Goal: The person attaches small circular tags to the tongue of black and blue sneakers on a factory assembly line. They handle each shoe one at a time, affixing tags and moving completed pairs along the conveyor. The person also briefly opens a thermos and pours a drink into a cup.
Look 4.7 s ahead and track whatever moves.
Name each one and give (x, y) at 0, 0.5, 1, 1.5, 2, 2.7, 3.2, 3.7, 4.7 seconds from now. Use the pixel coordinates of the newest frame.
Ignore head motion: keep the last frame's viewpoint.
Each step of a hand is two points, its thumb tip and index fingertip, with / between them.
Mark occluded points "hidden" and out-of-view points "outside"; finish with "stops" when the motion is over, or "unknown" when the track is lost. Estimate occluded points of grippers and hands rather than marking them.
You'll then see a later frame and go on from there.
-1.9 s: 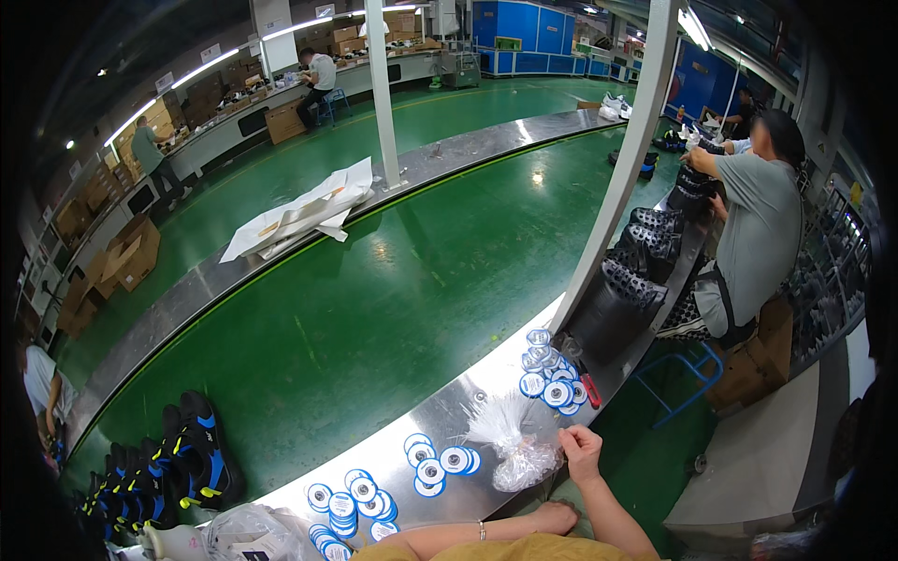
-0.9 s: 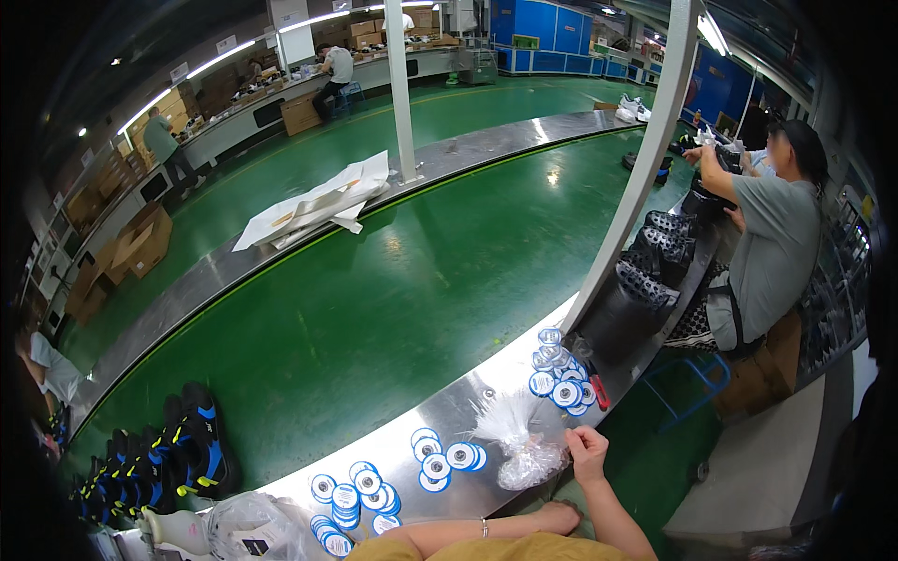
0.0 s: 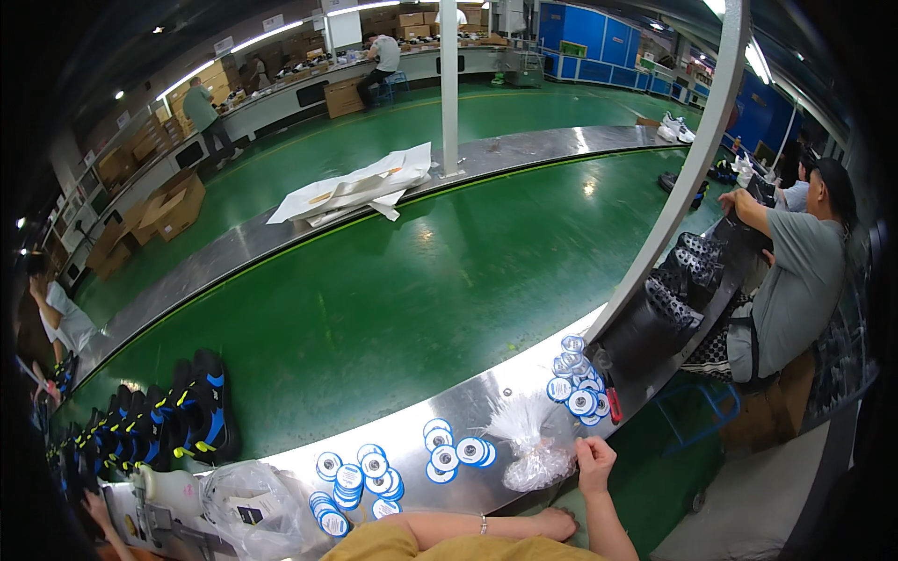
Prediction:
left hand: (564, 534)/(563, 530) (564, 531)/(562, 524) (575, 507)/(565, 505) (579, 511)/(574, 507) (402, 533)/(399, 534) (378, 516)/(365, 512) (372, 545)/(357, 538) outside outside
right hand: (577, 442)/(578, 451) (576, 441)/(577, 450) (573, 433)/(574, 442) (576, 419)/(579, 430) (600, 422)/(596, 435) (457, 512)/(469, 519) (459, 514)/(465, 519) (453, 510)/(462, 516) outside/(439, 537)

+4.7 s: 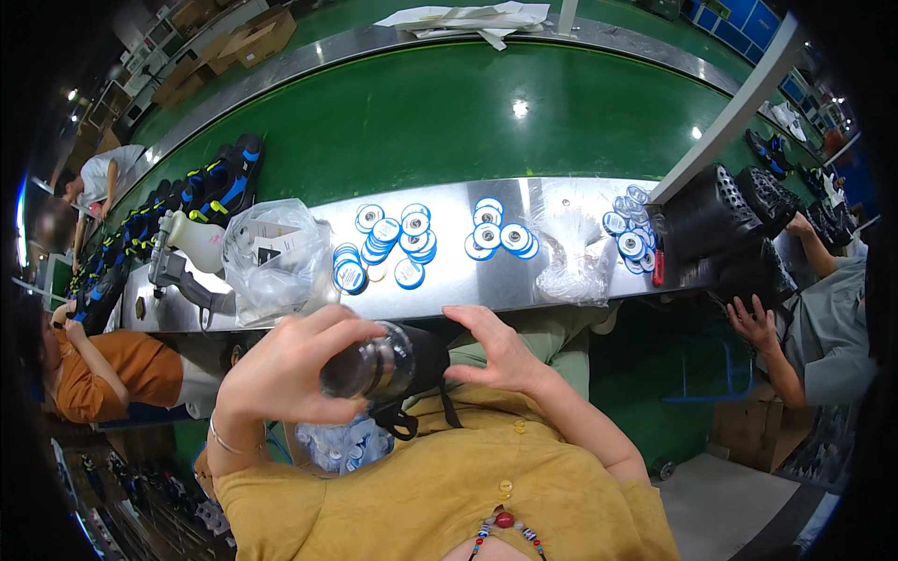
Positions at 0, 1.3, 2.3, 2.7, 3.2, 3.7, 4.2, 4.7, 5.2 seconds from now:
glass bottle with black sleeve: (408, 360) (456, 281) (448, 310) (449, 311) (448, 315) (448, 305) (447, 299) (431, 303) (424, 298)
bottle lid with tea strainer: (352, 370) (475, 239) (451, 216) (451, 218) (445, 219) (450, 243) (448, 242) (443, 249) (437, 246)
left hand: (358, 400)/(377, 333) (440, 318)/(428, 238) (480, 291)/(466, 238) (481, 287)/(465, 241) (479, 287)/(465, 240) (477, 295)/(453, 225) (484, 293)/(451, 238) (471, 300)/(442, 245) (470, 295)/(441, 238)
right hand: (451, 367)/(451, 311) (491, 306)/(502, 241) (426, 252)/(443, 228) (426, 255)/(442, 232) (421, 253)/(440, 232) (423, 268)/(432, 192) (426, 277)/(433, 203) (423, 287)/(426, 207) (423, 281)/(422, 209)

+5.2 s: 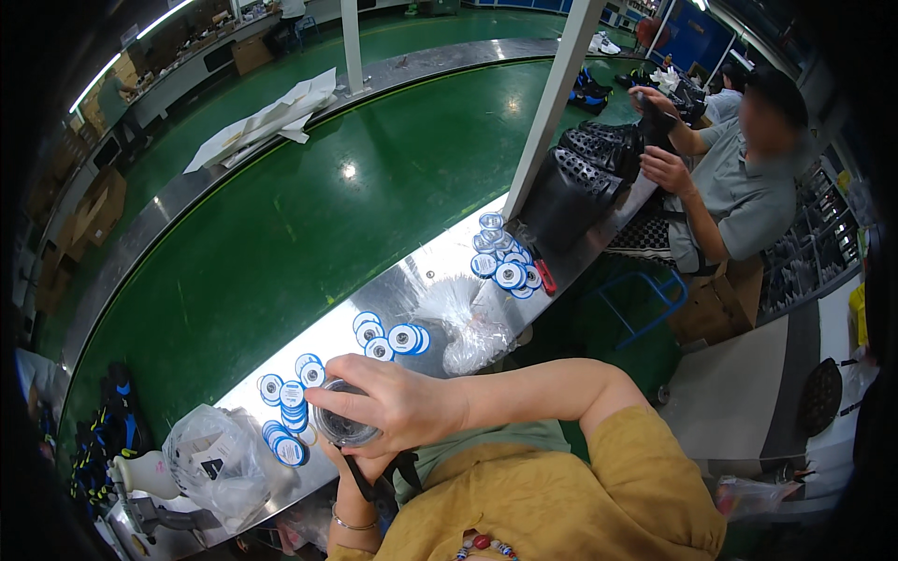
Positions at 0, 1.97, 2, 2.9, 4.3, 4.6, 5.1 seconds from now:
glass bottle with black sleeve: (362, 440) (384, 422) (385, 421) (365, 411) (360, 402) stops
bottle lid with tea strainer: (345, 412) (362, 413) (362, 413) (339, 403) (477, 350) (484, 385) (519, 493)
left hand: (398, 415)/(343, 380) (405, 421)/(369, 370) (405, 423)/(371, 371) (402, 418)/(350, 361) (465, 461)/(437, 431) (499, 424)/(438, 371) (535, 512)/(496, 469)
right hand: (353, 443)/(313, 395) (391, 433)/(329, 405) (392, 433)/(328, 408) (369, 421)/(300, 392) (511, 315)/(457, 341) (512, 343)/(460, 374) (541, 419)/(466, 451)

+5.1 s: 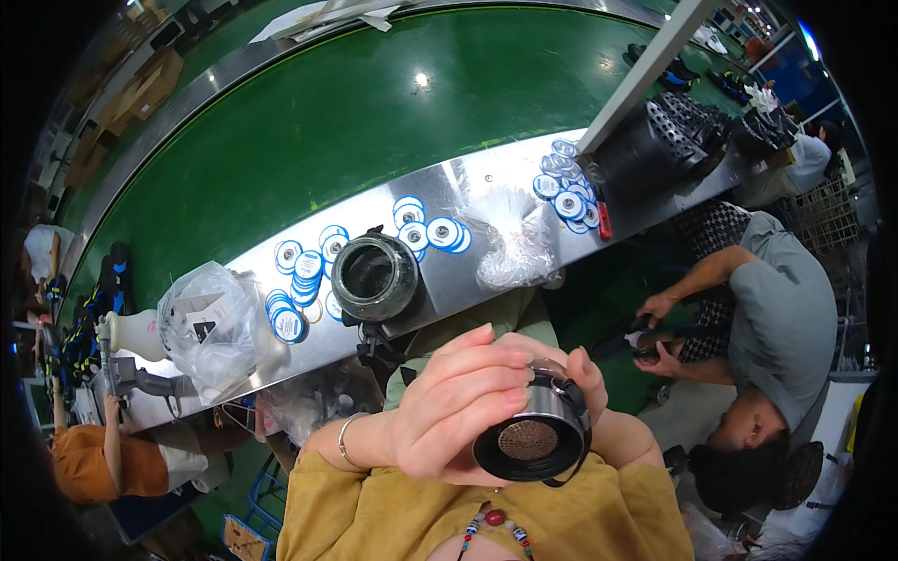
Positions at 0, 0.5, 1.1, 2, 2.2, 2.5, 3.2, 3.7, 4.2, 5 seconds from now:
glass bottle with black sleeve: (376, 283) (376, 283) (382, 282) (371, 298) (374, 302) (371, 286) (386, 260) hidden hidden hidden
bottle lid with tea strainer: (533, 428) (534, 333) (522, 312) (477, 283) (469, 280) (472, 270) (423, 254) (431, 255) stops
left hand: (537, 458)/(518, 390) (430, 406)/(291, 311) (443, 343)/(335, 245) (431, 373)/(310, 289) (427, 356)/(326, 259) (413, 320)/(335, 245) (398, 256)/(337, 211) (502, 231)/(463, 171) (556, 209)/(532, 161) (554, 192)/(533, 150)
right hand: (583, 346)/(483, 363) (575, 278)/(501, 298) (556, 269)/(504, 282) (502, 269)/(478, 258) (482, 296)/(477, 258) (461, 295)/(479, 249) (418, 282)/(451, 235) (636, 357)/(661, 348) (735, 517)/(735, 524) (729, 515)/(730, 541)

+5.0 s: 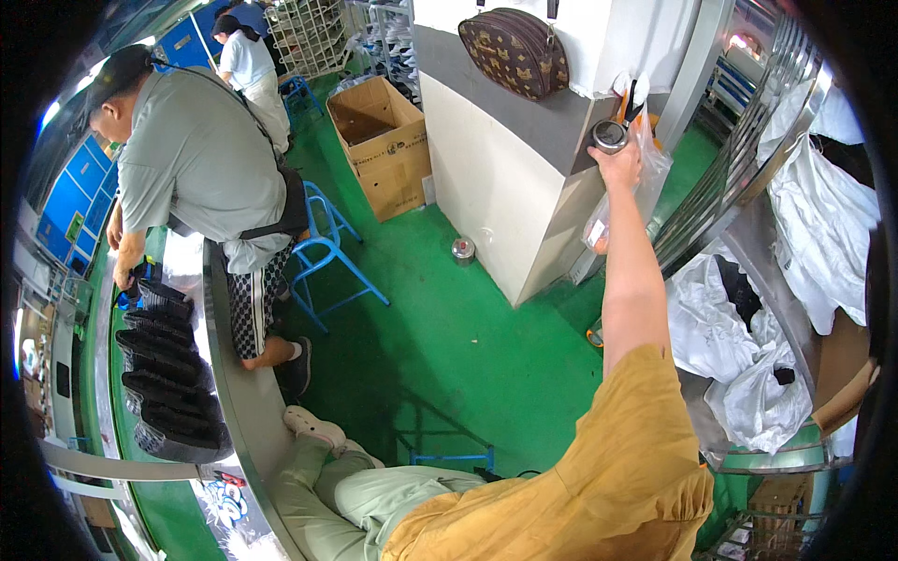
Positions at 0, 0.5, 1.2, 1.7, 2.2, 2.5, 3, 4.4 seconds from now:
glass bottle with black sleeve: hidden hidden hidden outside outside outside outside (219, 529)
stainless steel thermos: (606, 146) (600, 172) (666, 86) (543, 166) (245, 422) (231, 442) (253, 452) (319, 423)
left hand: (230, 518)/(210, 522) (228, 520)/(208, 522) (234, 554)/(213, 554) outside outside outside outside (226, 519)/(190, 533)
right hand: (591, 150)/(630, 132) (614, 140)/(620, 141) (674, 42)/(685, 56) (573, 113)/(577, 110) (275, 324)/(266, 274) (258, 345)/(250, 287) (284, 354)/(274, 294) (364, 333)/(353, 278)

